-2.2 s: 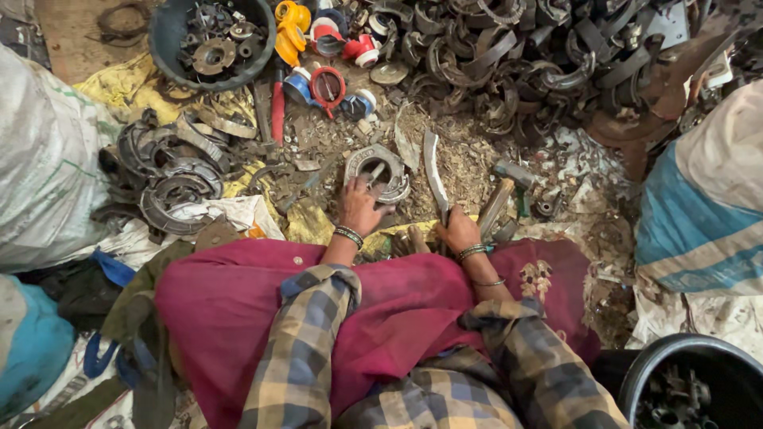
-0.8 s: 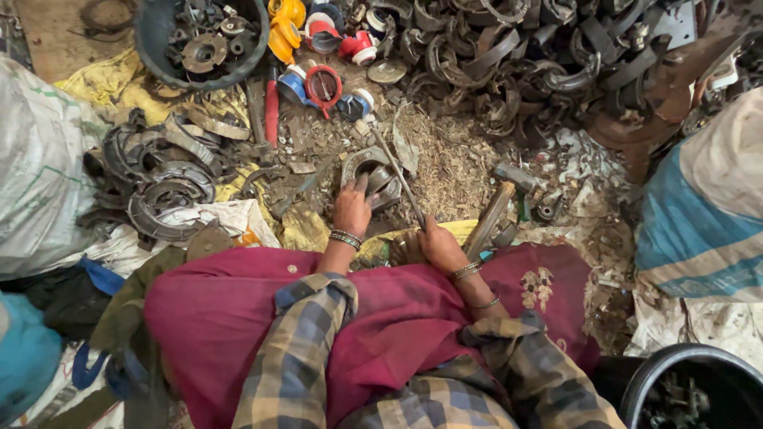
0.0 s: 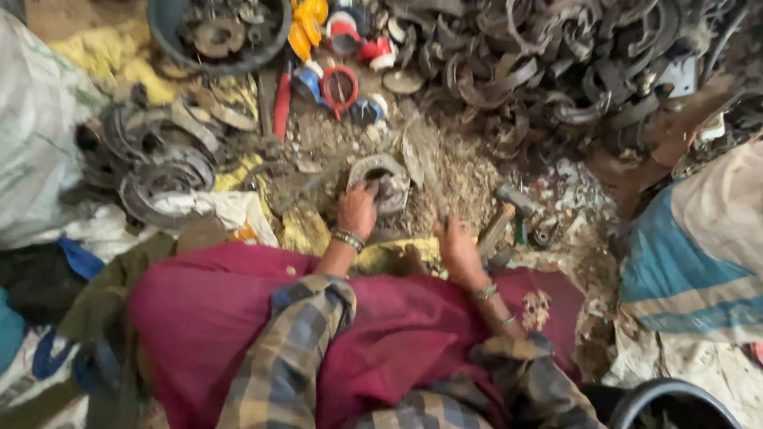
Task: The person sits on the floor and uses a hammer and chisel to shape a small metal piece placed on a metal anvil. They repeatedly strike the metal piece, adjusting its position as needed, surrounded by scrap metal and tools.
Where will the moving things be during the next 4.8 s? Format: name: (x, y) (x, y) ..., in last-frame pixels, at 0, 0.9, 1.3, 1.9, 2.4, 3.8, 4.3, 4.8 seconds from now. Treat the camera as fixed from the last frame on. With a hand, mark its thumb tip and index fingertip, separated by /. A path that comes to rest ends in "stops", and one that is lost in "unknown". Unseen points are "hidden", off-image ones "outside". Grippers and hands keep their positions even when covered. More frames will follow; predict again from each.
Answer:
long curved metal blade: (432, 185) (643, 220) (533, 104) (509, 108) (450, 142) (652, 175) (523, 112) (437, 168)
right hand: (437, 225)/(443, 221) (500, 210)/(497, 207) (486, 196)/(484, 197) (472, 193)/(472, 196) (450, 213)/(450, 220) (530, 189)/(521, 191) (479, 212)/(480, 207) (440, 217)/(447, 217)

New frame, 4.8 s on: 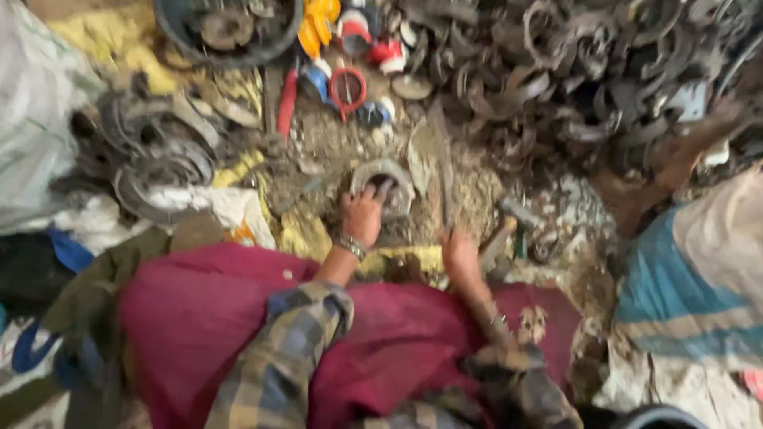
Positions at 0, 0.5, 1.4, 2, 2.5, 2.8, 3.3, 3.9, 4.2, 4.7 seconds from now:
long curved metal blade: (444, 167) (431, 174) (645, 199) (652, 177) (578, 112) (422, 189) (629, 252) (658, 262) (451, 166) (425, 185)
right hand: (444, 216)/(450, 216) (433, 217)/(438, 217) (509, 211)/(499, 209) (509, 216)/(504, 210) (504, 199)/(501, 199) (434, 230)/(443, 226) (489, 222)/(488, 214) (517, 219)/(511, 213) (450, 224)/(453, 224) (445, 227)/(455, 223)

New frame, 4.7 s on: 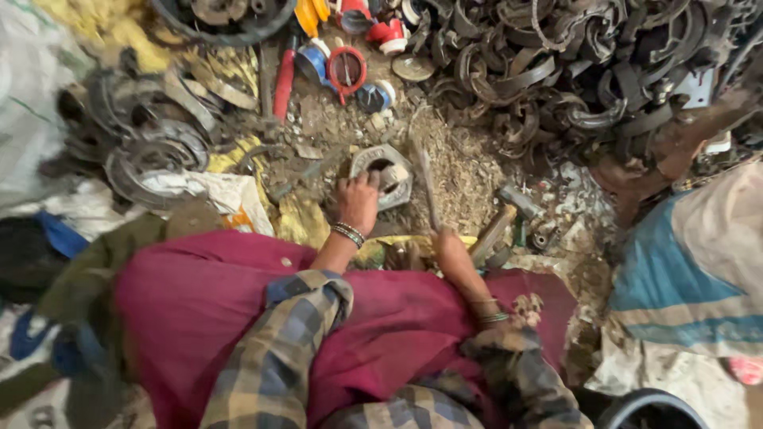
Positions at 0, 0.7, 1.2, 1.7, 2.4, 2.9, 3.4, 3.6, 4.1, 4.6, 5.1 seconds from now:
long curved metal blade: (426, 181) (422, 170) (434, 147) (430, 176) (558, 123) (520, 108) (439, 160) (446, 159) (436, 175) stops
small curved brake shoe: (389, 178) (397, 188) (396, 183) (398, 192) (399, 184) (392, 176) (390, 175) (391, 178) (389, 180) (411, 216) (416, 219)
left hand: (376, 189)/(381, 170) (379, 199)/(383, 181) (373, 198)/(380, 175) (376, 198)/(382, 177) (379, 192)/(386, 172) (372, 199)/(377, 176) (370, 194)/(375, 173) (381, 196)/(377, 169) (393, 198)/(374, 180) (411, 232)/(396, 211) (410, 232)/(401, 217)
right hand: (445, 224)/(455, 220) (428, 229)/(440, 227) (438, 219)/(444, 218) (437, 220)/(447, 216) (479, 205)/(480, 205) (472, 212)/(481, 202) (436, 226)/(446, 228) (440, 220)/(449, 222) (441, 220)/(448, 213) (416, 232)/(416, 226) (434, 222)/(421, 219)

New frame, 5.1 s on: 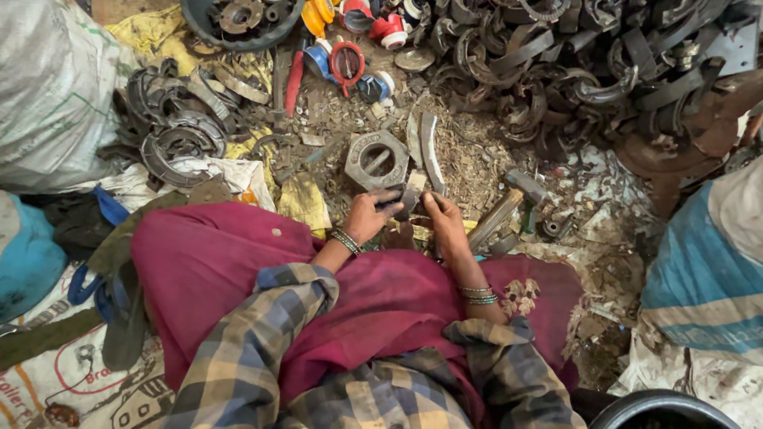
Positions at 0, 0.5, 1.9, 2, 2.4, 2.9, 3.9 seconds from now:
long curved metal blade: (429, 155) (429, 155) (436, 160) (436, 159) (462, 124) (484, 111) (421, 159)
small curved brake shoe: (410, 194) (407, 193) (387, 165) (389, 167) (399, 167) (399, 163) (392, 162)
left hand: (402, 206)/(396, 192) (397, 200)/(389, 193) (379, 171)/(380, 171) (381, 171)/(382, 166) (391, 162)/(390, 162) (393, 162)/(392, 162) (384, 157)/(386, 162)
right hand: (428, 197)/(417, 194) (418, 202)/(414, 193) (436, 219)/(452, 214) (439, 211)/(447, 216) (435, 220)/(444, 218) (445, 219)/(454, 214) (435, 217)/(449, 209)

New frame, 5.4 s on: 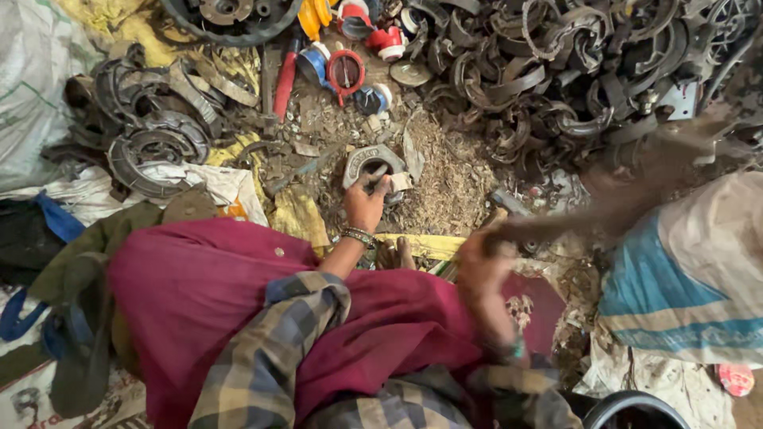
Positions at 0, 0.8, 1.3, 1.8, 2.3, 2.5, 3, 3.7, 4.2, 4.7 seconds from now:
long curved metal blade: (608, 205) (441, 169) (412, 176) (423, 180) (603, 197) (442, 160) (416, 172) (480, 126) (442, 151) (433, 184)
right hand: (461, 234)/(467, 231) (444, 238)/(453, 233) (429, 240)/(440, 238) (441, 235)/(448, 230) (461, 229)/(465, 227) (440, 233)/(451, 230) (424, 236)/(437, 236) (465, 227)/(474, 227) (442, 228)/(454, 229) (438, 241)/(451, 240)

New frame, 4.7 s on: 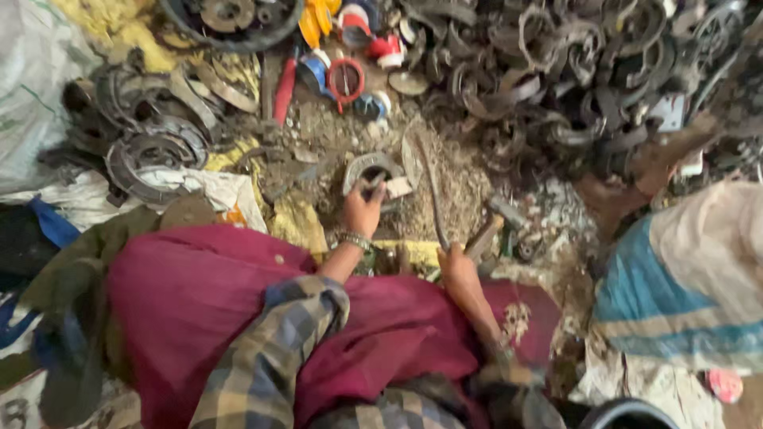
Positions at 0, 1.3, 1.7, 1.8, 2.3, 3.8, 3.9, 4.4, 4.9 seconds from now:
long curved metal blade: (429, 188) (481, 131) (419, 183) (449, 168) (424, 185) (441, 194) (442, 194) (439, 197) (446, 177)
small curved brake shoe: (393, 187) (390, 179) (395, 193) (399, 197) (390, 188) (370, 193) (372, 193) (371, 193) (390, 197)
left hand: (384, 181)/(375, 188) (385, 183)/(372, 182) (394, 188)/(380, 177) (395, 189)/(376, 177) (386, 183)/(374, 184) (366, 193)/(353, 179) (370, 198)/(353, 179) (377, 199)/(349, 193) (392, 217)/(378, 205)
right hand: (435, 245)/(447, 244) (466, 233)/(468, 234) (439, 240)/(450, 238) (446, 237)/(454, 233) (434, 240)/(442, 240) (425, 244)/(429, 249) (425, 244)/(428, 249) (427, 242)/(427, 252) (430, 242)/(439, 243)

